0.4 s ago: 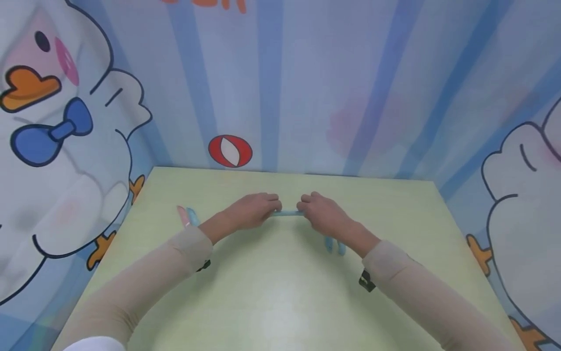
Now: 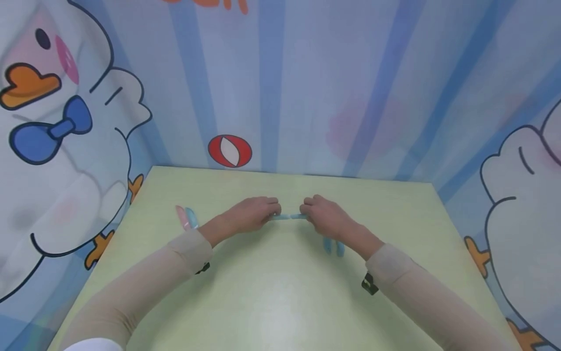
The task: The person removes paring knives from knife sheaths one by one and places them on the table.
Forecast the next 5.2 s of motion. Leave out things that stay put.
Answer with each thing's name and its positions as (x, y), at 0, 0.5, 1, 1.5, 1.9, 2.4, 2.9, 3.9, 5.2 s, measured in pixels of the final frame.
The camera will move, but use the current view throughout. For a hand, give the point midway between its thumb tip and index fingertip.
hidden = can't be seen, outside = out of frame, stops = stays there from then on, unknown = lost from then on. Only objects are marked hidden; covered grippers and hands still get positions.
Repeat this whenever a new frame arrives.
blue-handled paring knife: (295, 216) (302, 216) (303, 212) (306, 206) (307, 202) (309, 195) (308, 200) (308, 203) (308, 223)
blue knife sheath: (279, 217) (276, 217) (276, 212) (277, 206) (278, 206) (283, 200) (292, 206) (299, 217) (299, 231)
left hand: (275, 215) (272, 214) (273, 210) (272, 205) (274, 205) (281, 198) (289, 206) (295, 214) (292, 231)
right hand: (303, 214) (310, 213) (313, 211) (316, 206) (316, 204) (316, 201) (312, 206) (307, 213) (306, 228)

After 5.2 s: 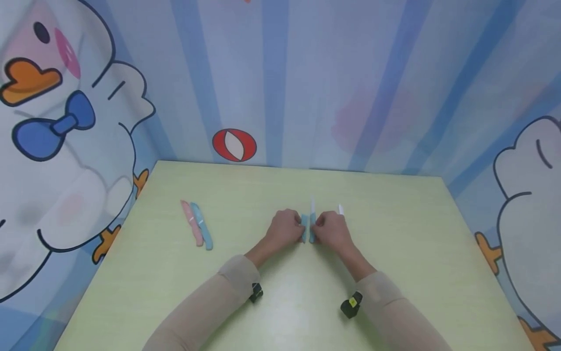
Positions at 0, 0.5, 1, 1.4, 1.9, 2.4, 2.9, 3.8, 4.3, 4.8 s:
left hand: (297, 227) (298, 226) (297, 225) (297, 224) (299, 223) (297, 216) (292, 203) (289, 186) (279, 182) (268, 180)
right hand: (311, 224) (314, 223) (314, 223) (314, 223) (314, 223) (315, 216) (313, 201) (305, 182) (304, 181) (298, 186)

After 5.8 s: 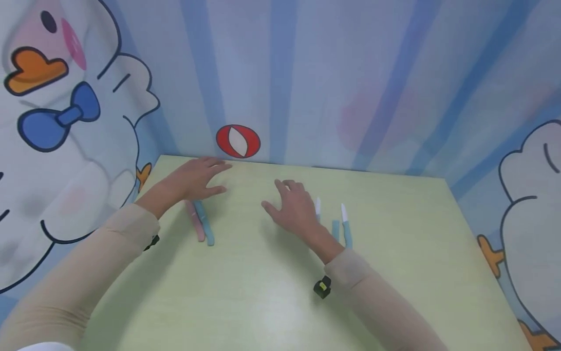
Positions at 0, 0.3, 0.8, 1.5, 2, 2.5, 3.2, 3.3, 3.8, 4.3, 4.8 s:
blue-handled paring knife: (207, 228) (207, 228) (207, 228) (207, 228) (205, 225) (207, 225) (211, 221) (212, 221) (221, 218) (233, 214) (251, 210)
blue knife sheath: (199, 208) (199, 208) (199, 208) (199, 208) (199, 208) (201, 207) (203, 208) (204, 209) (212, 207) (224, 206) (239, 205)
left hand: (231, 178) (221, 186) (213, 198) (207, 205) (207, 207) (209, 206) (208, 206) (206, 206) (211, 202) (219, 203) (229, 204)
right hand: (271, 190) (261, 196) (241, 206) (222, 223) (215, 230) (218, 230) (222, 228) (223, 227) (232, 223) (244, 216) (259, 210)

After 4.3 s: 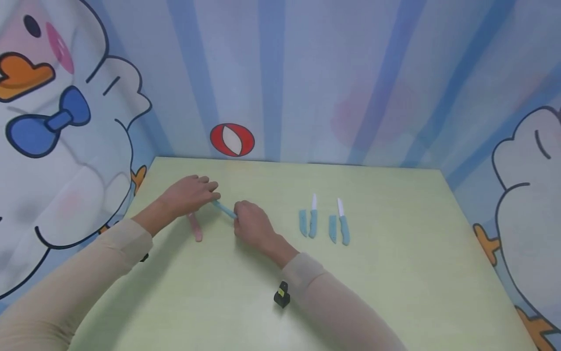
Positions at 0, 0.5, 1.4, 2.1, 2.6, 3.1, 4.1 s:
blue-handled paring knife: (229, 213) (246, 208) (281, 211) (295, 214) (298, 211) (297, 208) (297, 199)
blue knife sheath: (217, 205) (232, 203) (262, 213) (274, 218) (275, 217) (270, 211) (265, 204)
left hand: (215, 203) (225, 204) (265, 209) (274, 213) (273, 211) (268, 207) (264, 201)
right hand: (241, 215) (255, 208) (287, 206) (302, 209) (305, 206) (307, 205) (308, 199)

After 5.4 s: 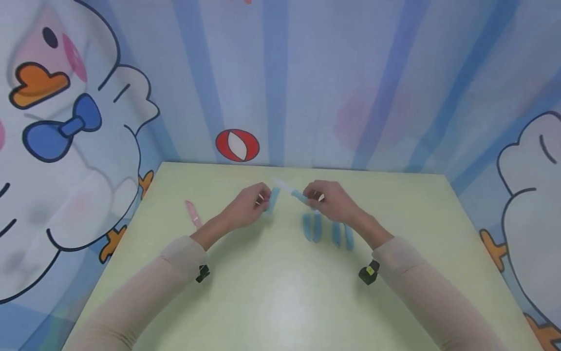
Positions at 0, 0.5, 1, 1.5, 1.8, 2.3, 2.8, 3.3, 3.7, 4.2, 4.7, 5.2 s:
blue-handled paring knife: (294, 192) (294, 190) (294, 195) (288, 206) (286, 211) (287, 216) (287, 215) (284, 218) stops
blue knife sheath: (273, 199) (279, 203) (280, 207) (279, 217) (278, 219) (280, 224) stops
left hand: (270, 199) (276, 201) (277, 204) (273, 212) (272, 215) (271, 220) (271, 220) (270, 218) (267, 203) (253, 198) (231, 194) (211, 194)
right hand: (302, 198) (297, 199) (291, 206) (285, 213) (285, 218) (288, 223) (291, 222) (288, 218) (281, 210) (270, 206) (258, 207) (242, 211)

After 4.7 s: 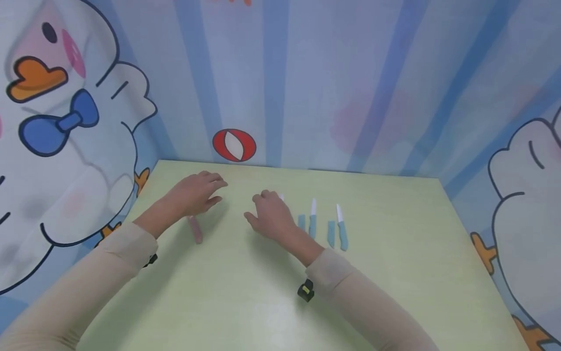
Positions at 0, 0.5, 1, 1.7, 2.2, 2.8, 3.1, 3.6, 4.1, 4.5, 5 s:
pink paring knife: (195, 230) (195, 230) (195, 230) (194, 228) (199, 228) (201, 229) (203, 230) (212, 225) (232, 211) (241, 209) (251, 207)
pink knife sheath: (186, 207) (186, 207) (187, 209) (188, 212) (190, 216) (189, 222) (192, 223) (198, 217) (220, 205) (229, 205) (237, 204)
left hand: (227, 193) (207, 193) (198, 203) (197, 208) (200, 212) (198, 216) (198, 217) (203, 211) (221, 204) (230, 202) (238, 203)
right hand: (253, 206) (237, 210) (223, 215) (212, 226) (213, 230) (218, 232) (220, 232) (226, 223) (243, 211) (252, 208) (262, 205)

